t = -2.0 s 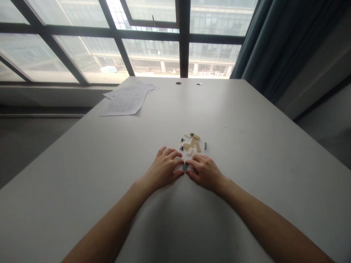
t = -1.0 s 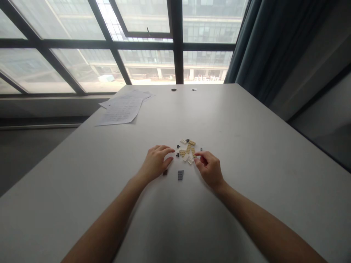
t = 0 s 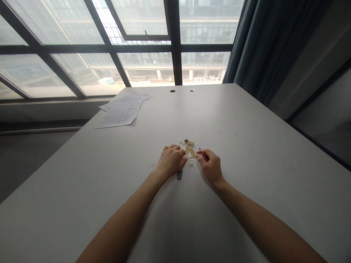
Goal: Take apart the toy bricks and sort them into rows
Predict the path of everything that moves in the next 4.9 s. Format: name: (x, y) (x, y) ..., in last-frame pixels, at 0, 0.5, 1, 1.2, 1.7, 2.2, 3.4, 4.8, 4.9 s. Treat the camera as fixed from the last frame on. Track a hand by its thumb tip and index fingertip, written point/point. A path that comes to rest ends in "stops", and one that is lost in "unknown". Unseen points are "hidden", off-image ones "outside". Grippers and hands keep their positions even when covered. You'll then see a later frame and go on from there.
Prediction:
white wedge plate: (185, 156) (180, 166) (181, 166) hidden hidden hidden (185, 174) stops
left hand: (186, 158)/(185, 158) (179, 154)/(178, 156) (177, 165)/(180, 163) (178, 159)/(178, 156) (170, 149)/(172, 149) (174, 151)/(174, 152) (181, 188)/(184, 181) (179, 187)/(182, 179) (179, 187)/(182, 179)
right hand: (199, 155)/(197, 155) (199, 155)/(196, 156) (192, 167)/(190, 167) (191, 165)/(188, 162) (190, 165)/(187, 163) (189, 163)/(188, 156) (183, 180)/(182, 171) (186, 180)/(186, 173) (186, 180)/(186, 173)

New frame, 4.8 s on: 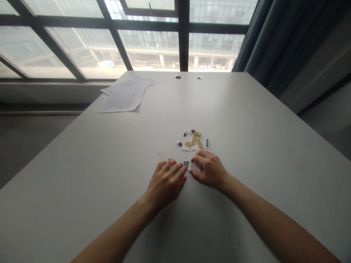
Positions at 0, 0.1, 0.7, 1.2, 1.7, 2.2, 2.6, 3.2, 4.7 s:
left hand: (185, 176)/(187, 169) (185, 176)/(188, 169) (186, 178)/(193, 171) (186, 178)/(192, 170) (185, 177)/(190, 170) (184, 176)/(187, 173) (184, 176)/(187, 172) (179, 159)/(178, 158) (190, 134)/(186, 131)
right hand: (191, 170)/(192, 163) (191, 170)/(192, 163) (191, 168)/(191, 162) (190, 167)/(190, 161) (190, 167)/(189, 160) (190, 167)/(188, 160) (190, 167)/(188, 159) (208, 144)/(209, 144) (208, 144)/(207, 144)

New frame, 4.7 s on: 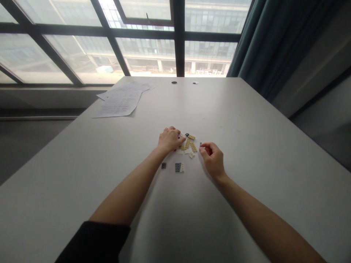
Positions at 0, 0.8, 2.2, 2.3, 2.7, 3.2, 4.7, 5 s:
white rectangular plate: (183, 136) hidden (186, 167) stops
left hand: (185, 137)/(181, 135) (190, 157)/(192, 151) (181, 173)/(183, 173) (181, 173)/(183, 173) (181, 173)/(183, 172) (181, 173)/(183, 173) (171, 149)/(174, 147) (178, 152)/(179, 150)
right hand: (202, 148)/(201, 147) (195, 151)/(198, 145) (188, 170)/(186, 164) (187, 170)/(186, 165) (187, 170)/(186, 165) (186, 170)/(186, 165) (201, 149)/(200, 149) (201, 149)/(200, 147)

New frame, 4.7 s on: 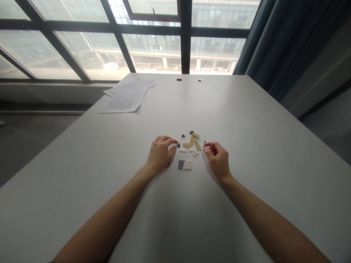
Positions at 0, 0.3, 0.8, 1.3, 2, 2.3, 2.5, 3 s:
long white brick: (183, 150) (184, 150) (183, 151) (188, 158) (189, 160) (191, 158) (186, 165) (173, 183)
left hand: (175, 147)/(178, 144) (181, 149)/(182, 148) (181, 150)/(181, 151) (186, 161)/(187, 161) (188, 167)/(190, 167) (185, 163)/(188, 163) (172, 162)/(175, 160) (168, 188)/(171, 189)
right hand: (205, 148)/(204, 147) (205, 147)/(204, 145) (205, 147)/(204, 146) (192, 157)/(191, 159) (189, 166)/(189, 156) (192, 161)/(193, 155) (186, 171)/(186, 165) (174, 190)/(173, 187)

